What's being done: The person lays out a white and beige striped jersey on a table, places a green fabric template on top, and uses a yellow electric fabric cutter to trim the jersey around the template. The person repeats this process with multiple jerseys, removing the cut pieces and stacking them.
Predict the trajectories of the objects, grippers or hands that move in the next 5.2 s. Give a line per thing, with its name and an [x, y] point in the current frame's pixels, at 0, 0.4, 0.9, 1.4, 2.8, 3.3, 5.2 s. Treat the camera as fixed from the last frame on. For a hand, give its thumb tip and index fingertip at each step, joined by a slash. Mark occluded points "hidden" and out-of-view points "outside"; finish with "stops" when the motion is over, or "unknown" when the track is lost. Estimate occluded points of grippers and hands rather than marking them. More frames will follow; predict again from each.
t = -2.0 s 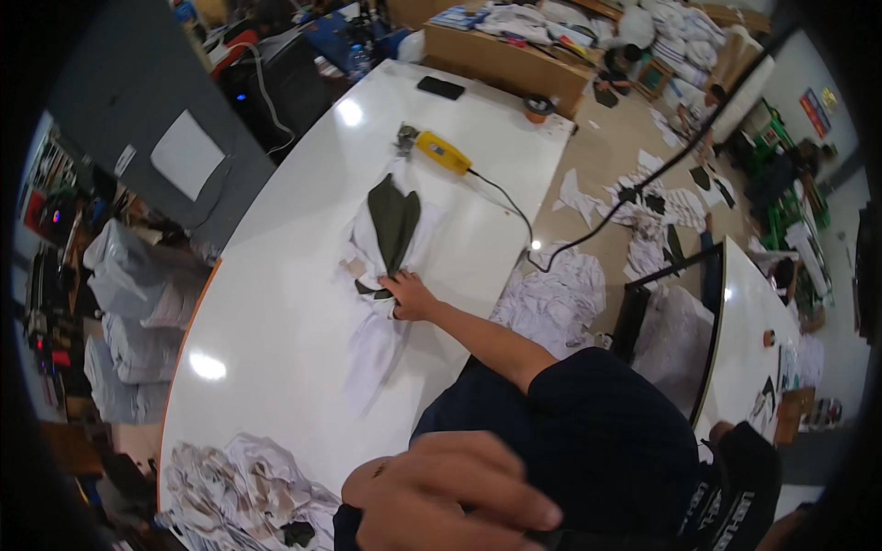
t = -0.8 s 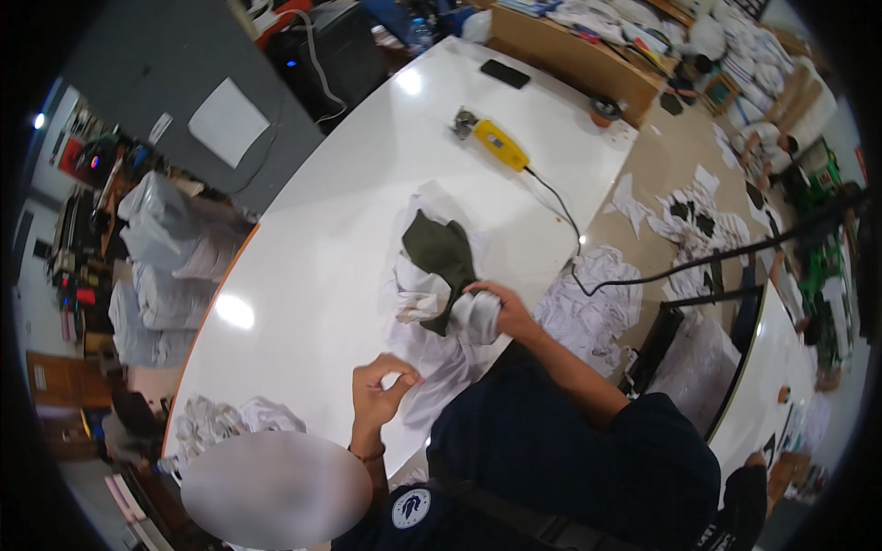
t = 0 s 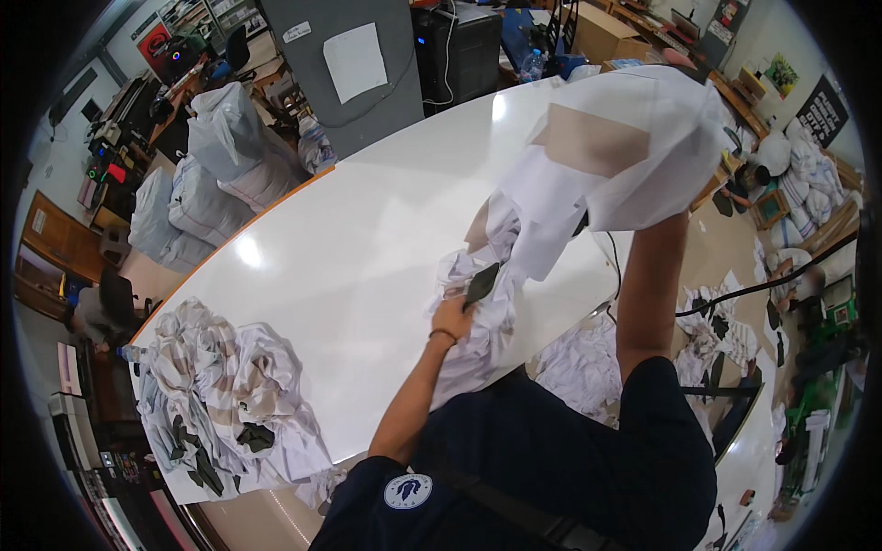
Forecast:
white jersey fabric with beige stripes and green panels: [531, 220] [411, 265] [408, 318] [409, 307] [365, 355] [381, 316] [289, 202]
left hand: [477, 304]/[467, 294] [183, 306]/[195, 301] [288, 392]/[277, 389] [354, 346]/[351, 347] [468, 469]/[477, 445] [393, 290]/[378, 263] unknown
right hand: [700, 92]/[660, 56] [685, 120]/[669, 94] [538, 269]/[537, 260] [440, 267]/[443, 247] [381, 342]/[369, 347] [383, 242]/[373, 236] [622, 8]/outside

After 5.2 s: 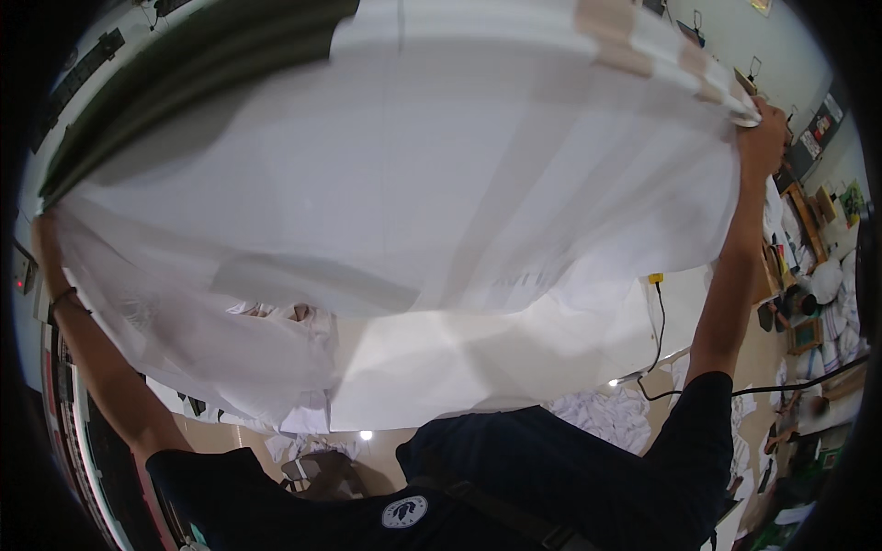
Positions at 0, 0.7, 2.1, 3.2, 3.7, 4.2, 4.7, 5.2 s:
white jersey fabric with beige stripes and green panels: [400, 172] [403, 271] [380, 185] [410, 241] [422, 254] [433, 275] [438, 278] [445, 288]
right hand: [745, 108]/[755, 94] [683, 93]/[663, 91] [674, 111]/[671, 110] [603, 304]/[606, 297] [587, 300]/[598, 294] [609, 336]/[618, 329] [604, 337]/[621, 317] [667, 278]/[680, 279]

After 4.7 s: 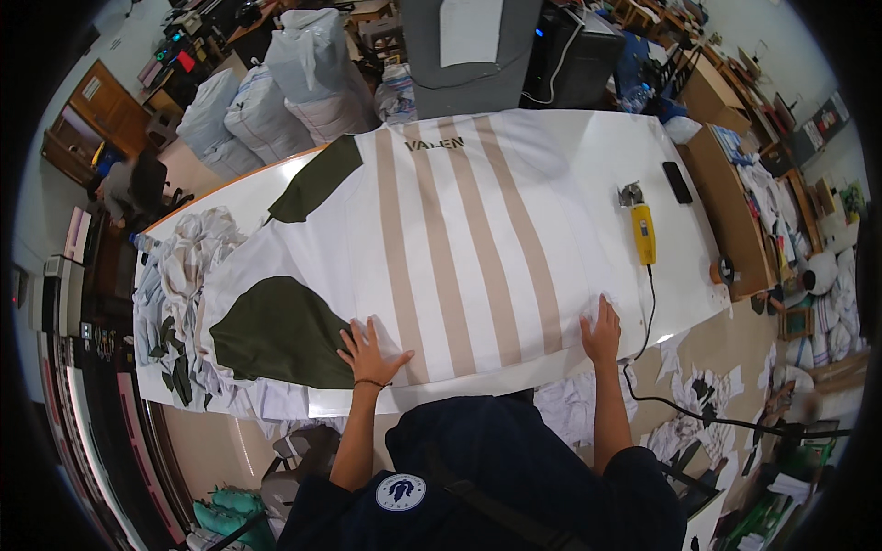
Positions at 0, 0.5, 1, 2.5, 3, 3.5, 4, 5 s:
yellow electric fabric cutter: [641, 227] [641, 227] [646, 230] [621, 398] [621, 395] [622, 391] [622, 386] [613, 333]
left hand: [412, 356]/[368, 320] [423, 369]/[380, 337] [441, 386]/[398, 364] [427, 372]/[404, 353] stops
right hand: [584, 318]/[603, 297] [653, 256]/[667, 257] [633, 248]/[641, 243] [606, 428]/[620, 408] [607, 425]/[624, 404] [609, 425]/[626, 403] [605, 412]/[625, 398] [599, 363]/[617, 353]

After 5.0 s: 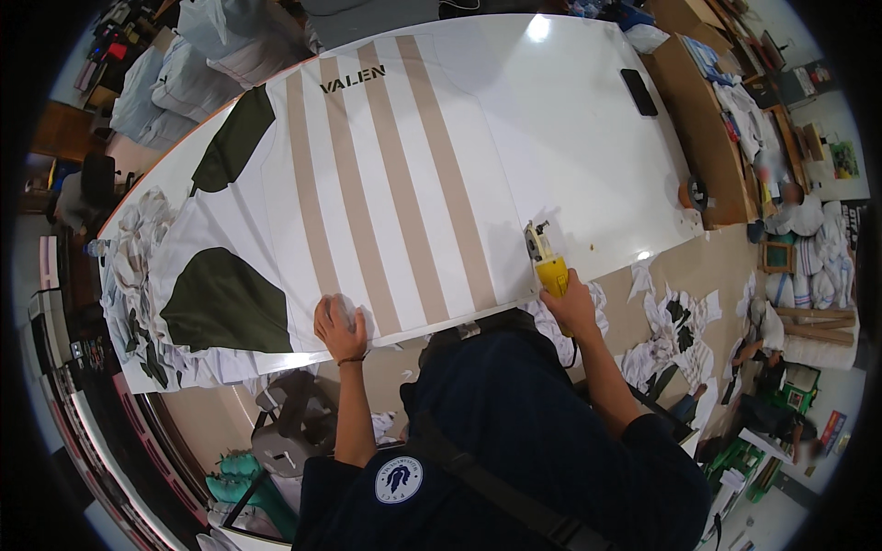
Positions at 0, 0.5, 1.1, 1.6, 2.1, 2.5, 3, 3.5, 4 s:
white jersey fabric with beige stripes and green panels: [338, 209] [338, 209] [338, 209] [330, 208] [333, 225] stops
yellow electric fabric cutter: [549, 264] [531, 192] [505, 115] [509, 110] [561, 239] [543, 193] [529, 166] [509, 155] [491, 124]
left hand: [357, 313]/[335, 297] [359, 313]/[337, 298] [361, 315]/[339, 300] [425, 299]/[414, 277] [397, 372]/[390, 371] [389, 296]/[385, 291] [362, 344]/[359, 342] [354, 334]/[351, 331] [350, 327]/[348, 326]
right hand: [543, 293]/[565, 280] [529, 218]/[549, 205] [502, 135]/[523, 126] [505, 128]/[518, 121] [560, 260]/[575, 245] [548, 218]/[565, 199] [540, 191]/[551, 166] [516, 179]/[530, 158] [490, 147]/[512, 135]

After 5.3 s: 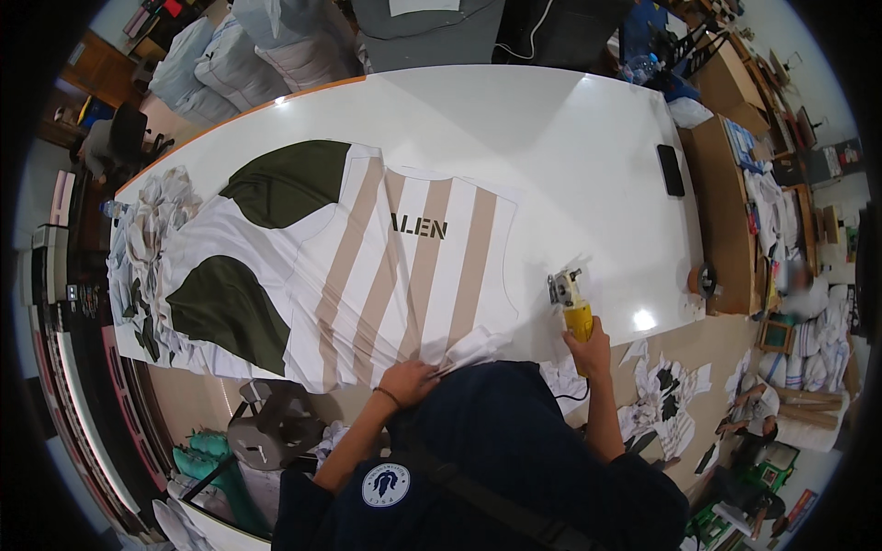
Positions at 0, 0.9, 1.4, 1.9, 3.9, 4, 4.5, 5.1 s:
yellow electric fabric cutter: [575, 313] [532, 263] [533, 253] [535, 242] [571, 267] [569, 265] [544, 237] [512, 206]
left hand: [437, 380]/[436, 368] [460, 305]/[453, 280] unknown
right hand: [567, 332]/[585, 319] [527, 287]/[543, 275] [524, 274]/[542, 266] [525, 263]/[544, 256] [577, 288]/[586, 265] [575, 287]/[583, 263] [553, 260]/[561, 238] [526, 229]/[530, 203]

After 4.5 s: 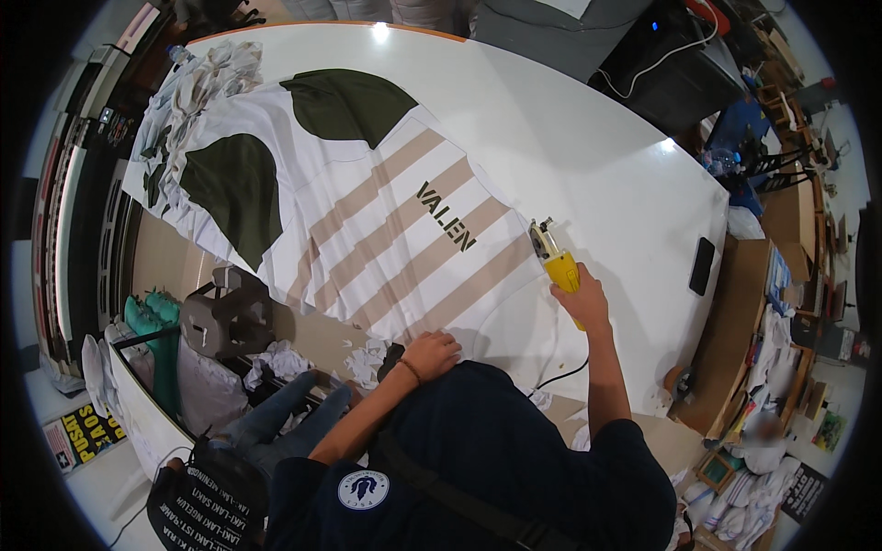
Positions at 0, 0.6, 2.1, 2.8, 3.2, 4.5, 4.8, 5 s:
white jersey fabric with beige stripes and green panels: [356, 207] [353, 208] [349, 210] [350, 208] [350, 209] [335, 198] [331, 197] [315, 173]
yellow electric fabric cutter: [557, 264] [542, 221] [506, 188] [505, 166] [501, 158] [506, 171] [589, 256] [608, 283]
left hand: [457, 360]/[457, 351] [459, 359]/[458, 351] [462, 355]/[465, 347] [464, 355]/[467, 346] [465, 356]/[467, 348] [451, 323]/[453, 297] [394, 248]/[390, 244] [343, 173]/[336, 168]
right hand: [554, 290]/[572, 274] [544, 248]/[560, 227] [508, 212]/[524, 196] [506, 189]/[522, 169] [505, 180]/[518, 156] [507, 193]/[513, 185] [582, 270]/[585, 270] [602, 292]/[601, 295]

